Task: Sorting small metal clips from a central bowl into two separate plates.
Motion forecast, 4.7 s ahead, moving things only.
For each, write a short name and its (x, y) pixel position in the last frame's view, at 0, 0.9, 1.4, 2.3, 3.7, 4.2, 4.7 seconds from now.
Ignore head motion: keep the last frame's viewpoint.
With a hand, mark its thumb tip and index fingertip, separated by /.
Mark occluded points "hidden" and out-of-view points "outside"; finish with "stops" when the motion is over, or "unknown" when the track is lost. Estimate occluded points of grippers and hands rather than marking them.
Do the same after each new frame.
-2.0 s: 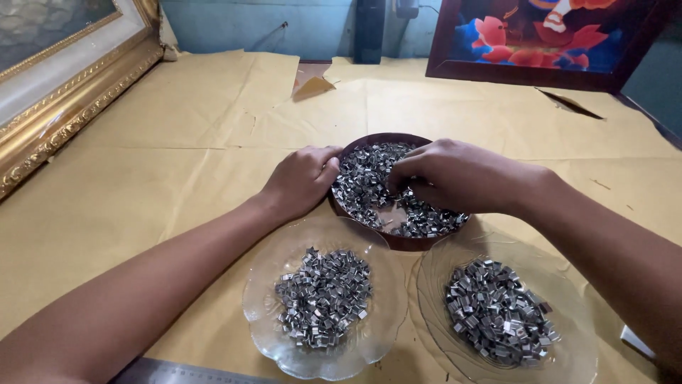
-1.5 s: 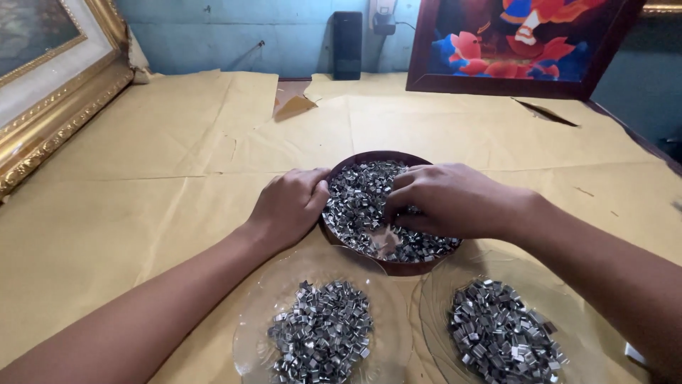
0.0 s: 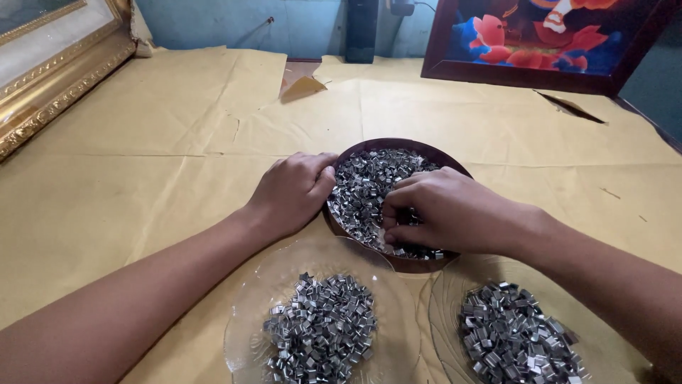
right hand: (386, 240)/(401, 232) (400, 218)/(413, 217) (397, 219)/(416, 216) (390, 230)/(387, 231) (394, 224)/(404, 219) (411, 209)/(419, 207) (402, 221)/(413, 216)

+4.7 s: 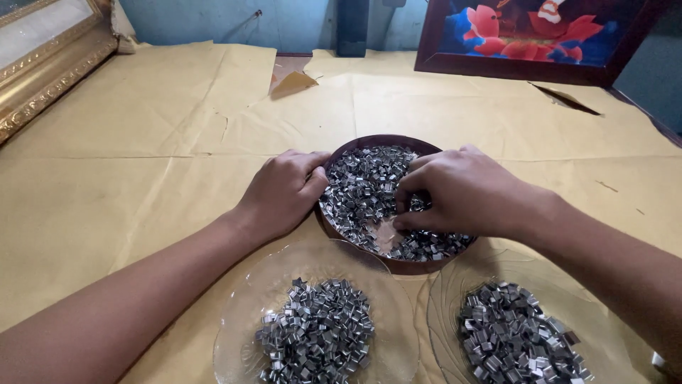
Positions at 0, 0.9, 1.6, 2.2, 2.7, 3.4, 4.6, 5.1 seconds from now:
right hand: (394, 221)/(405, 216) (384, 209)/(385, 210) (383, 221)/(390, 219) (374, 224)/(369, 220) (379, 231)/(386, 225) (373, 219)/(380, 227) (399, 224)/(384, 214) (391, 237)/(378, 221)

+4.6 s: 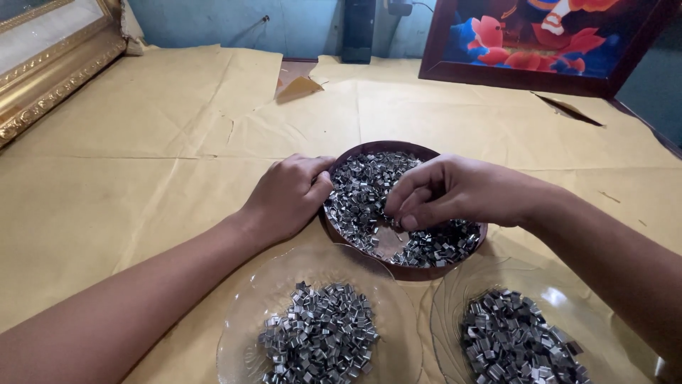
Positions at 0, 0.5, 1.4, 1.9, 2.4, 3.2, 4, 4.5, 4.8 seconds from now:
small bunch of metal clips: (395, 222) (391, 221) (422, 209) hidden hidden hidden hidden hidden hidden
right hand: (403, 228)/(389, 218) (395, 241)/(383, 225) (415, 229)/(419, 223) (411, 243)/(417, 238) (415, 248)/(413, 232) (398, 224)/(405, 228) (401, 236)/(400, 233) (387, 231)/(373, 237) (399, 222)/(396, 220)

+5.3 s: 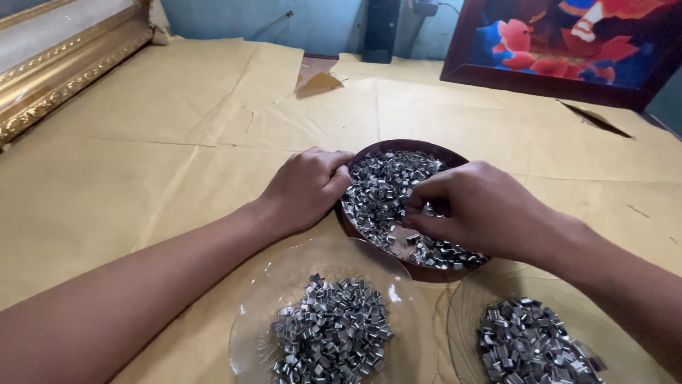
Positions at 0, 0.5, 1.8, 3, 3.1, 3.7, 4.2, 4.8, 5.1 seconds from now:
right hand: (408, 220)/(410, 221) (422, 231)/(416, 235) (425, 220)/(428, 220) (438, 235)/(414, 238) (431, 237)/(418, 243) (399, 234)/(395, 228) (402, 239)/(396, 236) (396, 245)/(389, 245) (399, 245)/(403, 239)

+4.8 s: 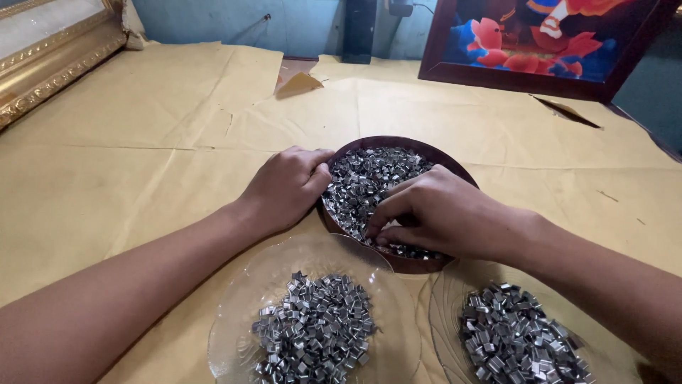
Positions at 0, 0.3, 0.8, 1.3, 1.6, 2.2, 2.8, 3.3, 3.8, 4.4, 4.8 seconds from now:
small bunch of metal clips: hidden hidden hidden hidden hidden hidden hidden hidden hidden (426, 212) (413, 227)
right hand: (377, 241)/(370, 241) (380, 241)/(383, 235) (452, 224)/(445, 236) (415, 231)/(396, 229) (400, 234)/(396, 227) (447, 220)/(442, 226) (440, 199)/(437, 194) (410, 227)/(401, 213) (404, 223)/(401, 216) (422, 234)/(409, 218) (420, 235)/(398, 228)

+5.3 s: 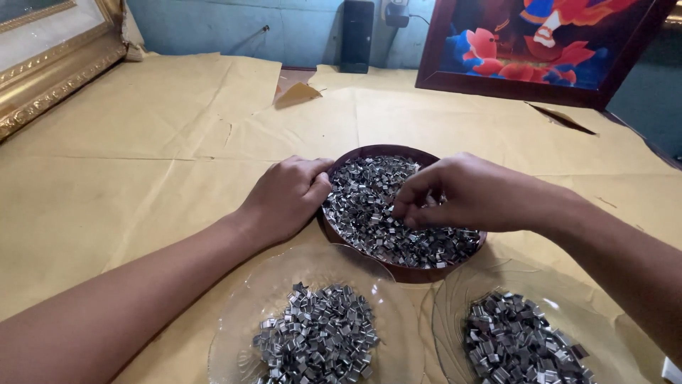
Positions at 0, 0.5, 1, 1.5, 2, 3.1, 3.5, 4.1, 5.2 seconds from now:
small bunch of metal clips: (405, 218) (392, 229) (395, 230) (404, 219) (382, 249) (405, 221) (419, 204) hidden hidden
right hand: (405, 224)/(393, 220) (393, 235)/(399, 230) (401, 239)/(401, 230) (412, 229)/(401, 221) (389, 251)/(364, 242) (406, 231)/(409, 225) (413, 224)/(414, 210) (401, 210)/(396, 239) (432, 238)/(412, 232)

